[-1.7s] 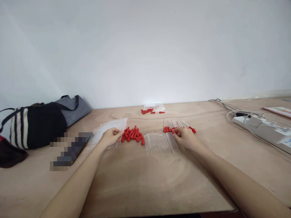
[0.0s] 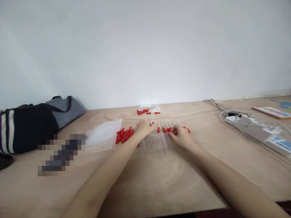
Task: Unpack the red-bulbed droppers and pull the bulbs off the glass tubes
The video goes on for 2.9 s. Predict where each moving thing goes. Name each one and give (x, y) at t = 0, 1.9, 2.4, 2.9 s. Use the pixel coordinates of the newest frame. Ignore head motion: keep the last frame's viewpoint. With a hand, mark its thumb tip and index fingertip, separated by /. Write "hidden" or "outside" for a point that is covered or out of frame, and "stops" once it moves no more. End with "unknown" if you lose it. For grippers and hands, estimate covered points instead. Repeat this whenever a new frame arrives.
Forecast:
red rubber bulb: (153, 123) (121, 130) (127, 125) (131, 118)
clear glass dropper tube: (153, 117) hidden (121, 127) (126, 116)
left hand: (153, 125)/(151, 129) (124, 132)/(123, 128) (120, 132)/(122, 131) (125, 121)/(129, 119)

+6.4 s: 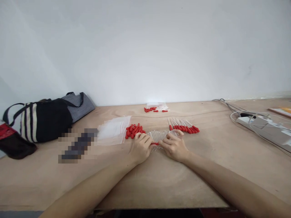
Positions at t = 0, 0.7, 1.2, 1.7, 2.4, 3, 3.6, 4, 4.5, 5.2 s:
red rubber bulb: (155, 144) (141, 133) (132, 127) (132, 136) hidden hidden hidden hidden hidden hidden
clear glass dropper tube: (161, 144) (170, 135) (162, 132) hidden hidden hidden hidden hidden hidden hidden
red rubber bulb: hidden hidden hidden (170, 127) (172, 128) (179, 123) (178, 129) (168, 132) (155, 136) (158, 144)
clear glass dropper tube: hidden hidden hidden (169, 121) (169, 122) (174, 116) (170, 124) (162, 129) (163, 132) (164, 142)
left hand: (156, 144)/(153, 145) (146, 136)/(146, 138) (132, 129)/(131, 127) (134, 139)/(135, 139) (154, 150)/(152, 152) (152, 148)/(150, 147) (154, 147)/(149, 145) (158, 144)/(157, 141) (154, 139)/(156, 136) (155, 142)/(157, 144)
right hand: (164, 143)/(159, 146) (170, 136)/(167, 136) (163, 131)/(162, 126) (163, 134)/(162, 131) (171, 125)/(173, 126) (177, 121)/(177, 123) (176, 130)/(176, 131) (167, 137)/(164, 138) (169, 133)/(168, 129) (166, 141)/(165, 146)

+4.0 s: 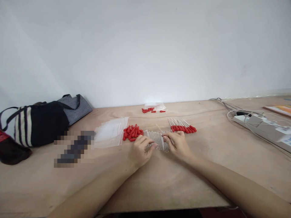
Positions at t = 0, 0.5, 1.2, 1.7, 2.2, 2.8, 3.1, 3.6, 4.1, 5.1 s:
red rubber bulb: (166, 132) (152, 137) (156, 145) (151, 139) (127, 132) hidden hidden hidden hidden hidden
clear glass dropper tube: (160, 130) (161, 133) (162, 143) (171, 133) (166, 127) hidden hidden hidden hidden hidden
left hand: (156, 145)/(155, 142) (152, 140)/(154, 137) (152, 143)/(154, 145) (148, 139)/(149, 138) (127, 134)/(125, 133) (160, 164)/(168, 157) (166, 169)/(177, 157) (161, 161)/(169, 149) (162, 161)/(167, 147) (153, 152)/(156, 149)
right hand: (165, 138)/(162, 139) (167, 134)/(166, 130) (164, 142)/(163, 147) (173, 133)/(172, 135) (167, 128)/(166, 126) (171, 130)/(171, 131) (179, 139)/(176, 135) (169, 143)/(165, 133) (175, 131)/(171, 129) (173, 118)/(173, 119)

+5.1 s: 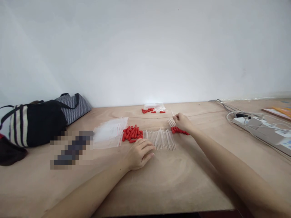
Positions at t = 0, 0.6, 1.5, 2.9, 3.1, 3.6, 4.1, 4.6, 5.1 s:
red rubber bulb: hidden (171, 140) (151, 144) (134, 129) (130, 131) hidden hidden hidden hidden
clear glass dropper tube: (173, 115) (179, 131) (160, 141) (166, 128) (166, 129) hidden hidden hidden hidden
left hand: (153, 154)/(155, 151) (154, 150)/(158, 144) (154, 145)/(154, 144) (133, 132)/(136, 126) (131, 131)/(130, 125) (155, 156)/(158, 143) (157, 169)/(163, 149) unknown
right hand: (173, 119)/(173, 120) (173, 131)/(181, 122) (166, 140)/(163, 140) (173, 136)/(165, 128) (172, 135)/(165, 131) (166, 137)/(163, 137) (161, 141)/(162, 137) (178, 130)/(178, 129) (178, 128)/(177, 129)

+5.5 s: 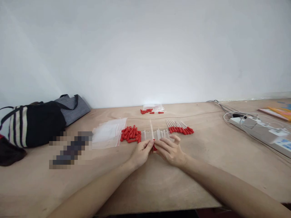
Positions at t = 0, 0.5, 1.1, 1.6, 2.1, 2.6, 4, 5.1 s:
red rubber bulb: (155, 147) (150, 146) (137, 141) (127, 132) hidden hidden hidden hidden
clear glass dropper tube: (152, 130) (157, 145) (166, 140) (164, 133) hidden hidden hidden hidden
red rubber bulb: hidden hidden hidden hidden hidden hidden (147, 144) (133, 129)
clear glass dropper tube: hidden hidden hidden hidden hidden hidden (154, 143) (162, 134)
row of bare glass tubes: (156, 136) (156, 136) (156, 136) (156, 136) (151, 140) stops
left hand: (154, 140)/(154, 150) (152, 146)/(152, 147) (143, 143)/(141, 146) (129, 134)/(130, 128) (151, 159)/(151, 139) (151, 158)/(151, 139) (150, 144)/(147, 145) (131, 131)/(134, 128)
right hand: (156, 150)/(153, 148) (160, 145)/(152, 144) (166, 142)/(164, 142) (167, 137)/(160, 134) (156, 140)/(153, 140) (163, 134)/(161, 134) (157, 144)/(154, 141) (165, 137)/(161, 134)

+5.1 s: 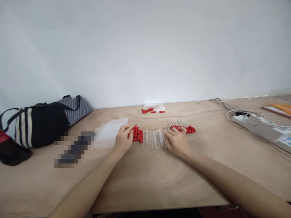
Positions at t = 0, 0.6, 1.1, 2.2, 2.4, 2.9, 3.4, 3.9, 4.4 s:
row of bare glass tubes: (155, 139) (153, 138) (159, 138) (158, 132) (157, 133) (157, 132) (158, 133) stops
left hand: (132, 131)/(136, 127) (153, 152)/(153, 138) (161, 157)/(163, 141) (170, 151)/(178, 144) (177, 161)/(186, 153) (165, 154)/(172, 146) (156, 152)/(164, 142) (150, 169)/(161, 157) (152, 154)/(158, 148)
right hand: (166, 136)/(162, 133) (157, 139)/(156, 139) (171, 127)/(170, 128) (175, 125)/(174, 126) (173, 126)/(173, 127) (172, 126)/(174, 128) (171, 127)/(173, 129) (171, 127)/(173, 128) (166, 123)/(168, 131)

